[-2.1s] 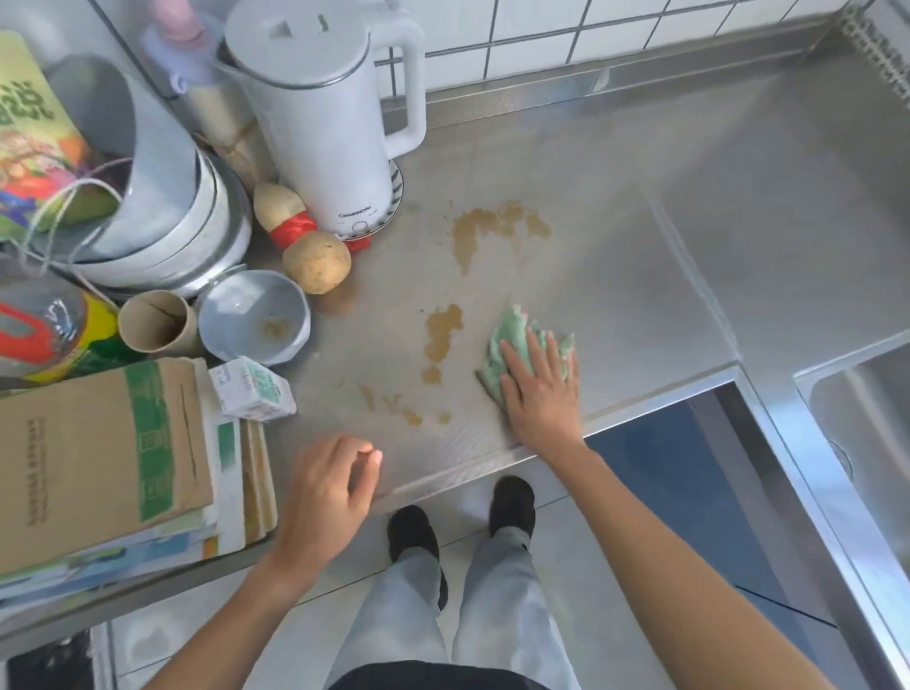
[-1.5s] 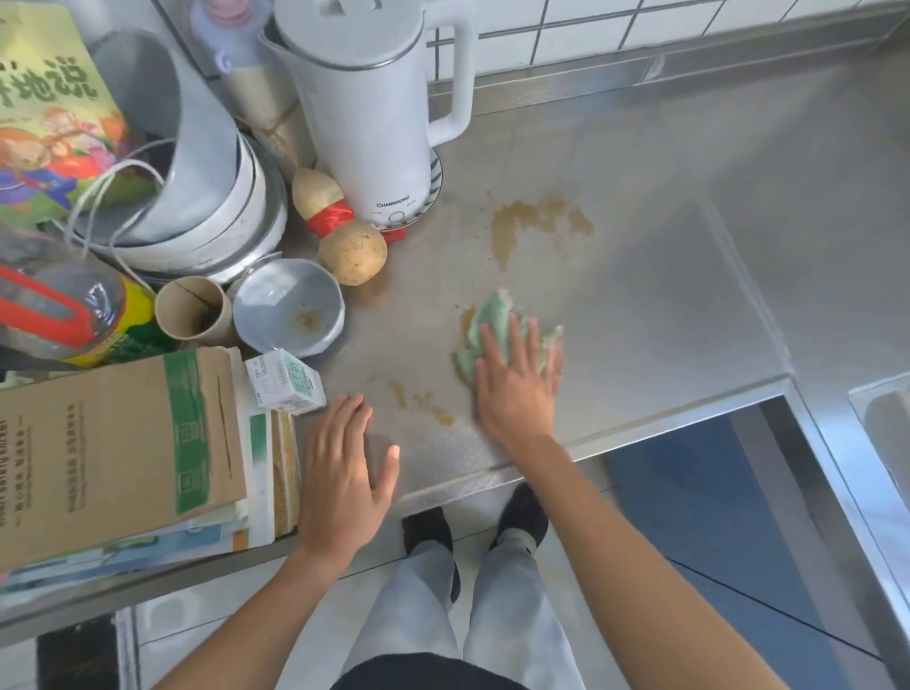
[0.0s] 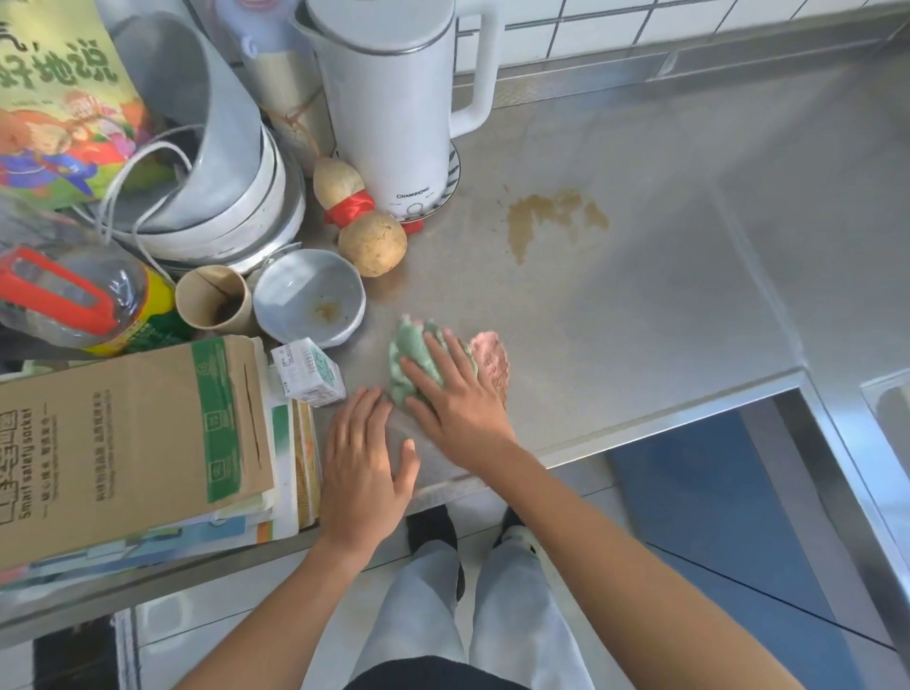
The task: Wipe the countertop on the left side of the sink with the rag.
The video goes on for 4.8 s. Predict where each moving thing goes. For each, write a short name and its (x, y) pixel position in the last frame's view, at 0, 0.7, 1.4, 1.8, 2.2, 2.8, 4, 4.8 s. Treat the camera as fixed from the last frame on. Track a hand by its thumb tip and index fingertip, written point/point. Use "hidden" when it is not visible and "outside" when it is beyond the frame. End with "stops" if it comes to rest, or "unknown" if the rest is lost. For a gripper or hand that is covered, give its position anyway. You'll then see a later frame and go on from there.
green and pink rag: (438, 363) (504, 341) (534, 283) (627, 181) (537, 254) (494, 191) (677, 136) (711, 287)
left hand: (402, 438)/(382, 403) (433, 350)/(432, 317) (450, 304)/(436, 271) (449, 305)/(433, 274) stops
right hand: (411, 397)/(409, 363) (479, 370)/(477, 337) (515, 310)/(512, 281) (601, 193)/(614, 173) (527, 279)/(516, 253) (480, 218)/(467, 194) (660, 139)/(665, 122) (696, 306)/(694, 278)

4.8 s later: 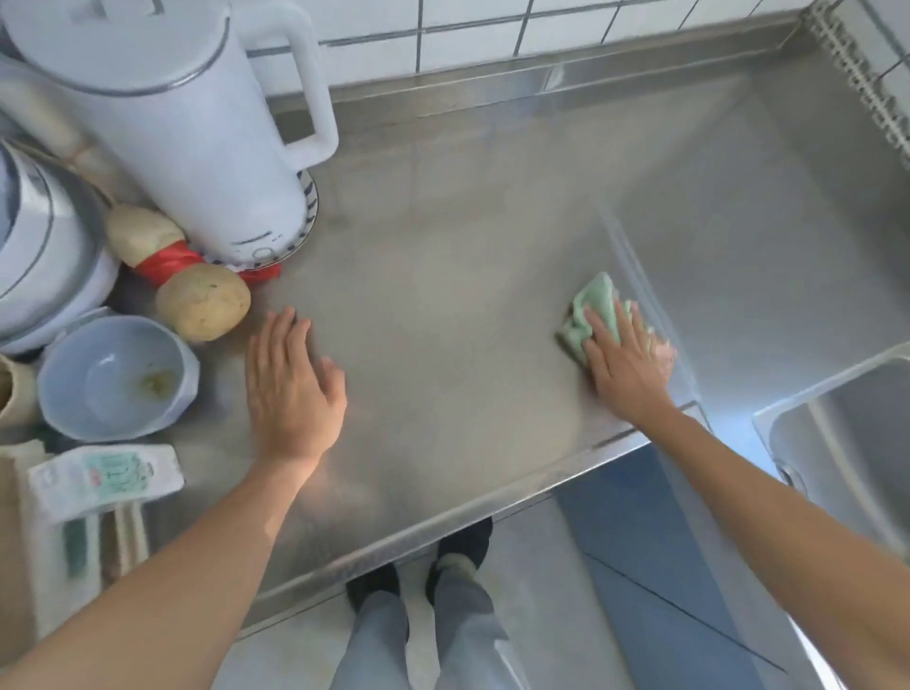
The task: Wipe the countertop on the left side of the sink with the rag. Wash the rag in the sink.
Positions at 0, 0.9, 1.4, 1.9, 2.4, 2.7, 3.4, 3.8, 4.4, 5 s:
green and pink rag: (606, 319) (401, 319) (466, 433) (368, 506) outside outside outside outside outside outside
left hand: (316, 362)/(297, 329) (283, 541)/(273, 494) (284, 539)/(274, 494) (273, 544)/(280, 497) outside outside outside outside outside outside
right hand: (592, 340)/(590, 309) (369, 341)/(385, 304) (447, 478)/(456, 424) (366, 561)/(357, 504) outside outside outside outside outside outside

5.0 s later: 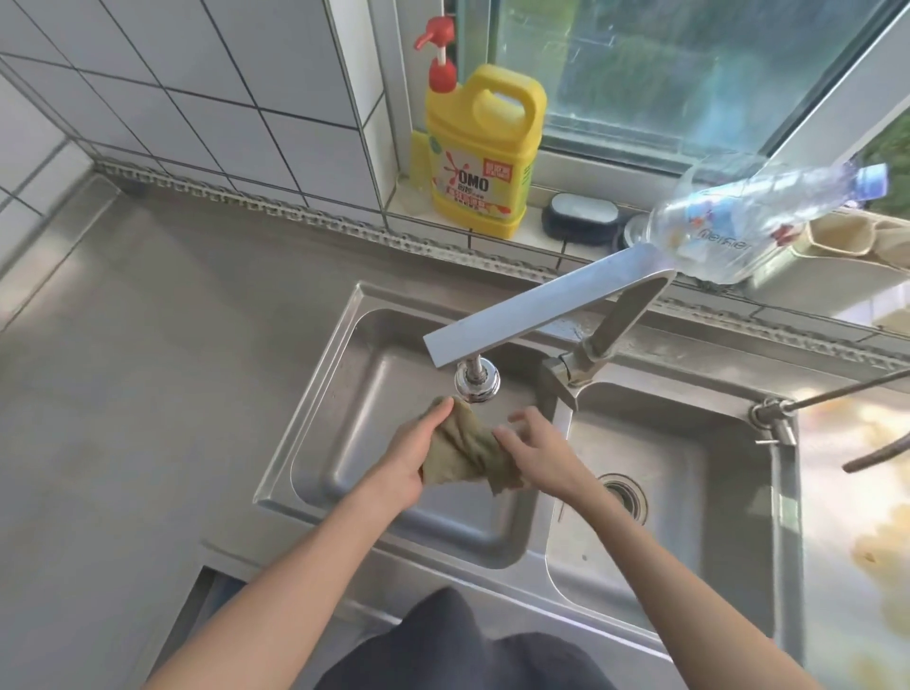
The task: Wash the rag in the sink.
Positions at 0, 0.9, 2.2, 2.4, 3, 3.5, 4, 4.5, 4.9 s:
green and pink rag: (466, 451) (466, 433) (496, 434) (495, 424) (459, 417) (437, 410) (437, 414) (483, 412) (501, 412)
metal faucet lever handle: (557, 380) (555, 378) (542, 363) stops
left hand: (457, 401)/(466, 416) (448, 397)/(457, 407) (469, 406)/(489, 417) (466, 398)/(486, 406) (436, 384)/(447, 390) (412, 402)/(412, 394) (398, 408)/(408, 407) (460, 384)/(465, 384) (470, 376)/(482, 380)
right hand: (498, 423)/(506, 428) (558, 393)/(560, 417) (518, 400)/(512, 405) (519, 389)/(510, 395) (478, 369)/(469, 384) (466, 391)/(470, 402) (458, 388)/(464, 392) (503, 355)/(517, 374) (513, 355)/(519, 376)

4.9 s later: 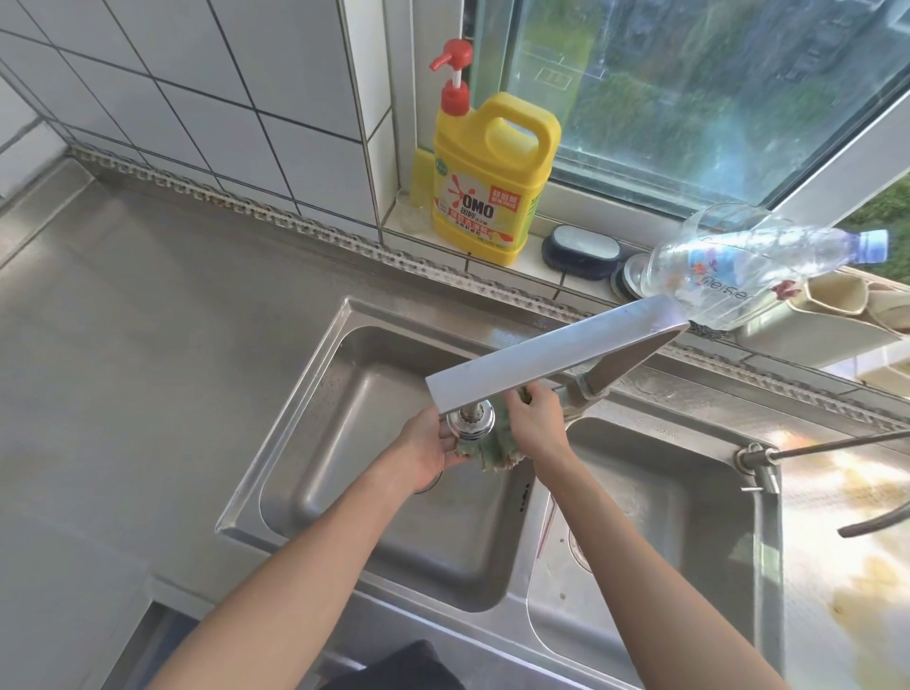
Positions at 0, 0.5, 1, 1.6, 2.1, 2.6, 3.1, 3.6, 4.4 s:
green and pink rag: (491, 445) (489, 440) (442, 433) (430, 445) (467, 473) (445, 475) (474, 472) (466, 469) (455, 468)
left hand: (461, 405)/(473, 410) (455, 391)/(468, 395) (428, 413)/(419, 407) (397, 431)/(391, 424) (475, 418)/(474, 434) (463, 406)/(454, 423) (482, 422)/(484, 436) (455, 430)/(454, 455) (456, 411)/(461, 407)
right hand: (507, 387)/(512, 410) (505, 379)/(498, 390) (470, 399)/(464, 401) (457, 419)/(455, 428) (475, 427)/(476, 435) (456, 438)/(455, 454) (480, 407)/(477, 426) (473, 417)/(472, 435) (476, 421)/(450, 428)

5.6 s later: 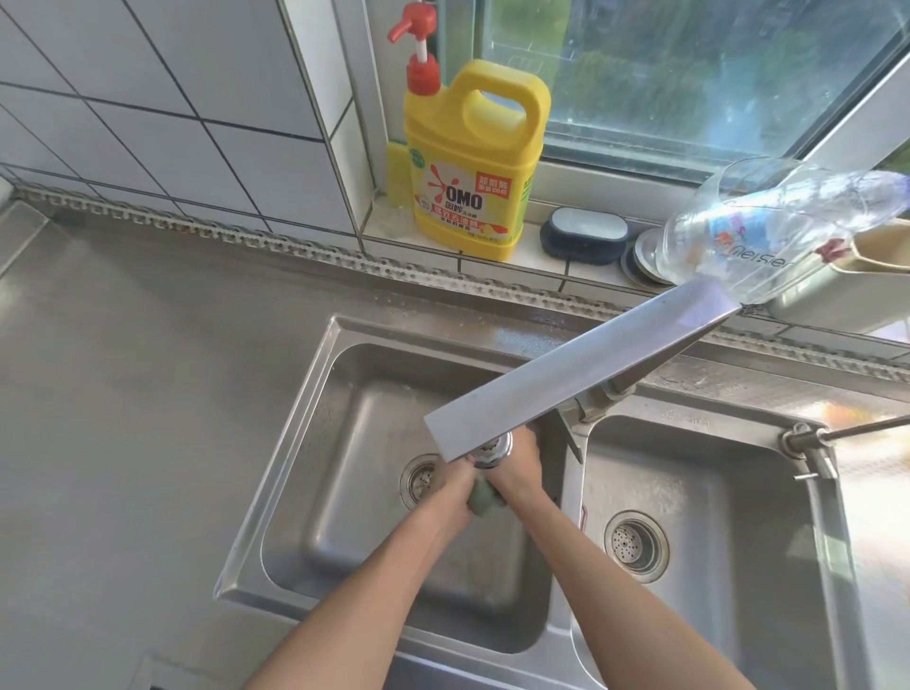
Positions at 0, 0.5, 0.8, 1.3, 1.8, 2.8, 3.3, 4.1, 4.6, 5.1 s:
green and pink rag: (482, 495) (464, 503) (462, 490) (489, 487) (468, 481) (494, 495) (472, 511) (485, 495) (482, 484) (493, 492)
left hand: (491, 439)/(500, 450) (477, 435)/(474, 452) (440, 453)/(458, 474) (481, 468)/(478, 457) (447, 432)/(446, 435) (487, 455)/(496, 450) (469, 439)/(476, 439) (476, 483)/(476, 457) (462, 425)/(463, 430) (496, 440)/(517, 453)
right hand: (474, 437)/(483, 450) (478, 460)/(471, 473) (469, 453)/(461, 443) (478, 453)/(489, 432) (490, 449)/(482, 458) (497, 423)/(497, 438) (477, 456)/(474, 459) (481, 443)/(493, 441) (489, 443)/(495, 440) (486, 413)/(492, 432)

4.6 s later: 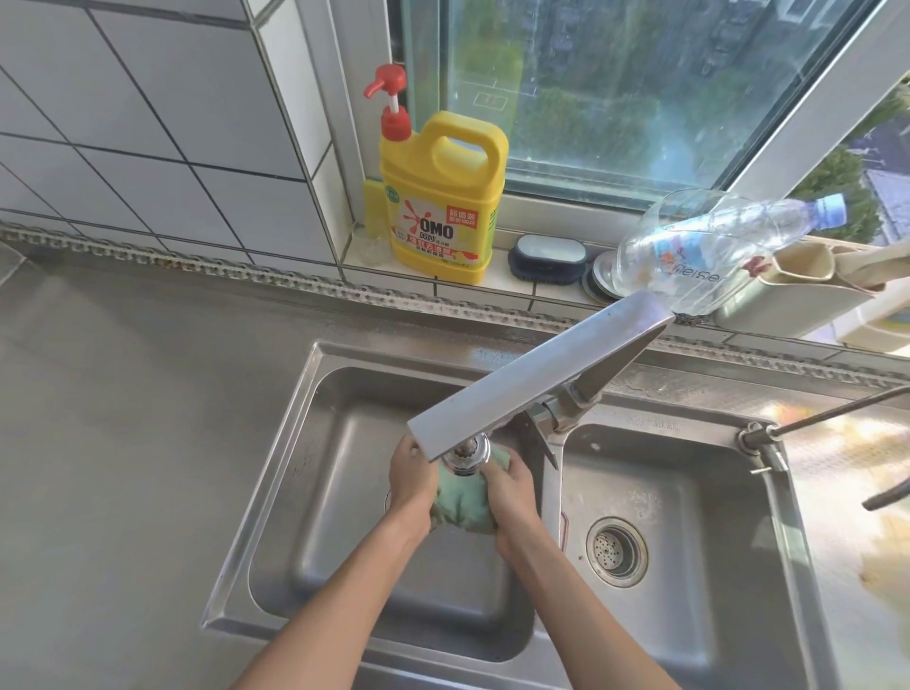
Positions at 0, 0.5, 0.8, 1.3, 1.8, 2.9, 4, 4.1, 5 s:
green and pink rag: (465, 495) (476, 502) (454, 524) (483, 519) (464, 499) (439, 512) (442, 512) (464, 507) (447, 524)
left hand: (444, 439)/(445, 445) (477, 452)/(497, 463) (449, 449)/(454, 458) (489, 457)/(494, 474) (438, 476)/(441, 466) (452, 442)/(454, 461) (458, 436)/(444, 446) (467, 451)/(461, 462) (449, 467)/(451, 481)
right hand: (470, 455)/(475, 452) (466, 427)/(472, 444) (454, 465)/(452, 471) (496, 437)/(493, 459) (462, 462)/(460, 465) (442, 462)/(450, 498) (454, 478)/(450, 486) (464, 446)/(462, 461) (458, 472)/(457, 499)

